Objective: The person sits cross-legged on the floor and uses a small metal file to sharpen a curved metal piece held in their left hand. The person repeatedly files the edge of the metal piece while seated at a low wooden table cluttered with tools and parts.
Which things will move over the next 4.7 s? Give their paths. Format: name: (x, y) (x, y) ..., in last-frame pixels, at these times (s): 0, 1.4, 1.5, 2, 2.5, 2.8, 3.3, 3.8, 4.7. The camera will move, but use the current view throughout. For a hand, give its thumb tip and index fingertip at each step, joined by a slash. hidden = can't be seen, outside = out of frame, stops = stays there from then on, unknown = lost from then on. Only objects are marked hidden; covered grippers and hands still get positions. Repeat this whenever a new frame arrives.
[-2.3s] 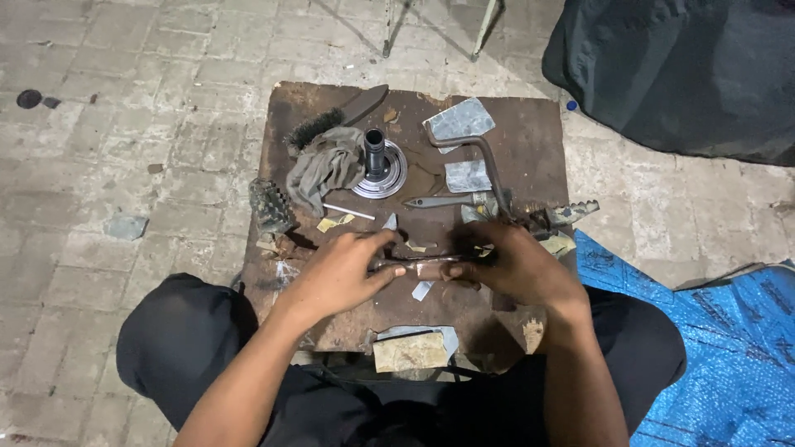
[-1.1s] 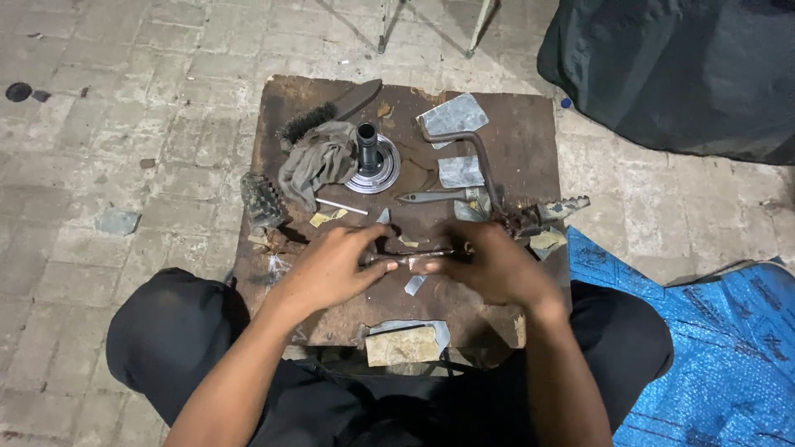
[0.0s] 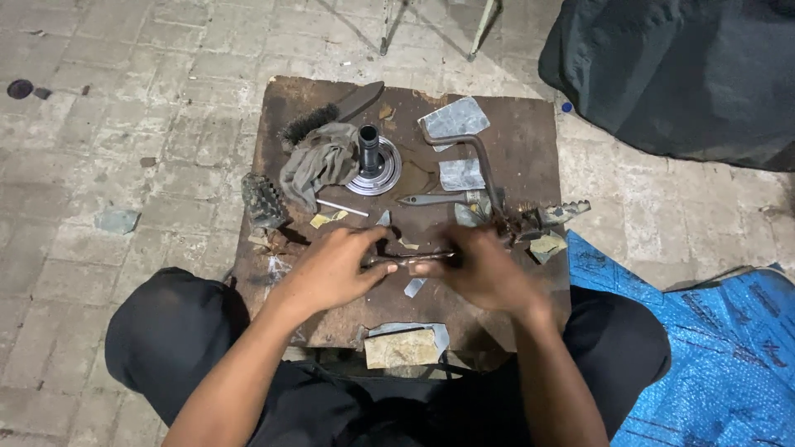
curved rusty metal bar: (405, 258) (419, 256) stops
left hand: (380, 268)/(381, 233) (415, 278)/(406, 273) (411, 277)/(404, 269) (426, 282)/(412, 282) (420, 278)/(410, 279) (415, 276)/(408, 276) (421, 280)/(411, 279) (415, 272)/(405, 277) (409, 276)/(411, 268)
right hand: (421, 273)/(423, 249) (423, 270)/(441, 267) (424, 271)/(442, 265) (439, 246)/(450, 272) (433, 254)/(444, 264) (434, 255)/(437, 258) (433, 254)/(443, 262) (434, 254)/(439, 261) (429, 261)/(441, 248)

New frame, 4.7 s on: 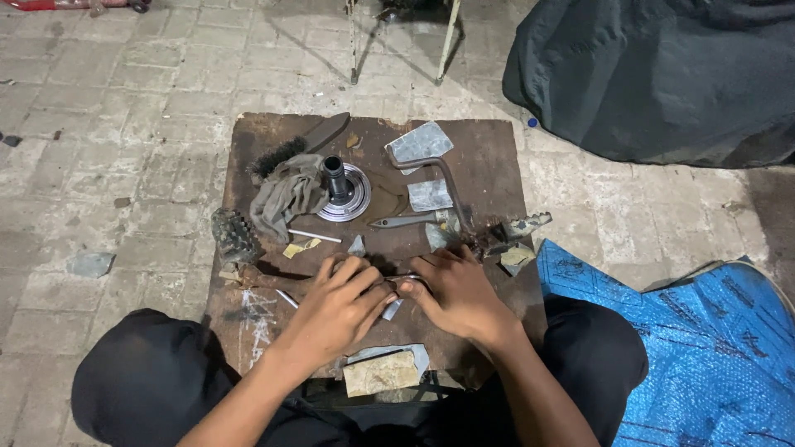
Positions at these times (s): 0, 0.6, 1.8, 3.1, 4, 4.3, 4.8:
left hand: (385, 303)/(386, 295) (395, 297)/(390, 301) (393, 295)/(381, 297) (365, 296)/(359, 282) stops
right hand: (403, 286)/(415, 273) (408, 278)/(415, 283) (412, 272)/(434, 297) (401, 298)/(414, 289) (397, 300)/(394, 277) (421, 301)/(420, 283) (412, 297)/(412, 278)

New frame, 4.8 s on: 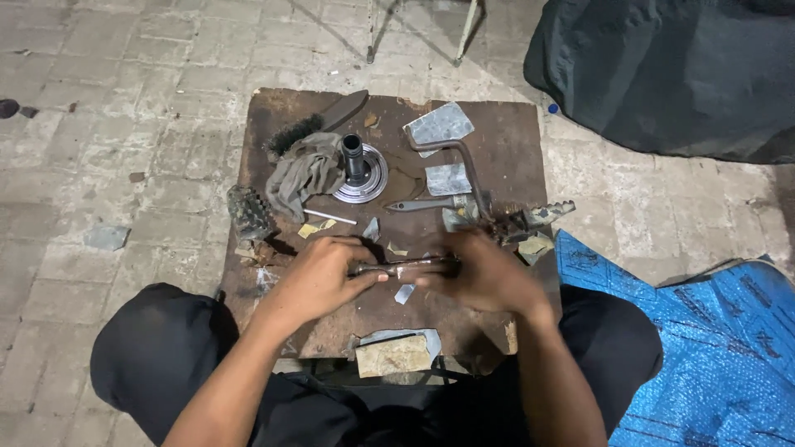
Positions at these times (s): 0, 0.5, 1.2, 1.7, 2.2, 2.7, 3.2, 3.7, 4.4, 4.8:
right hand: (425, 281)/(425, 263) (402, 286)/(402, 267) (446, 283)/(441, 255) (452, 285)/(445, 253) (447, 284)/(443, 253) (430, 278)/(430, 256) (414, 280)/(415, 259) (398, 274)/(397, 260) (439, 282)/(436, 259) (439, 276)/(431, 256)

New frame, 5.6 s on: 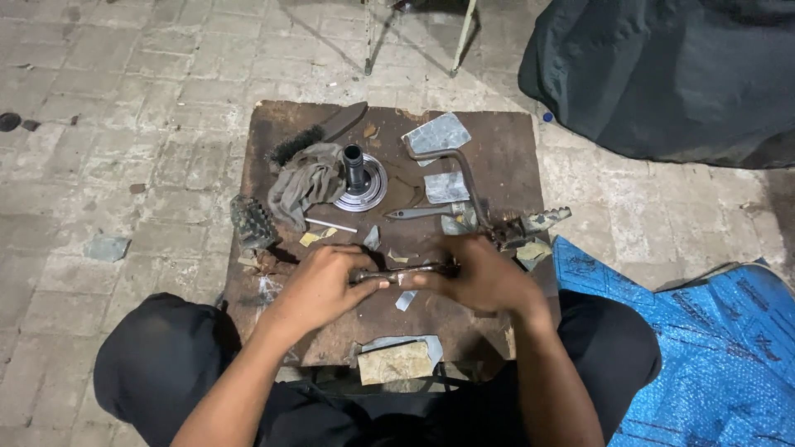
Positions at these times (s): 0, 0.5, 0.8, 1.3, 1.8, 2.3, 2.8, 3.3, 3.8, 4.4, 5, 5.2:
left hand: (375, 288)/(371, 279) (374, 286)/(370, 275) (376, 287)/(373, 277) (374, 289)/(371, 281) (373, 286)/(367, 275) stops
right hand: (418, 284)/(421, 265) (422, 283)/(428, 269) (403, 289)/(411, 267) (420, 279)/(435, 277) (414, 284)/(420, 273) (417, 282)/(418, 271) (409, 282)/(418, 269) (406, 282)/(419, 272) stops

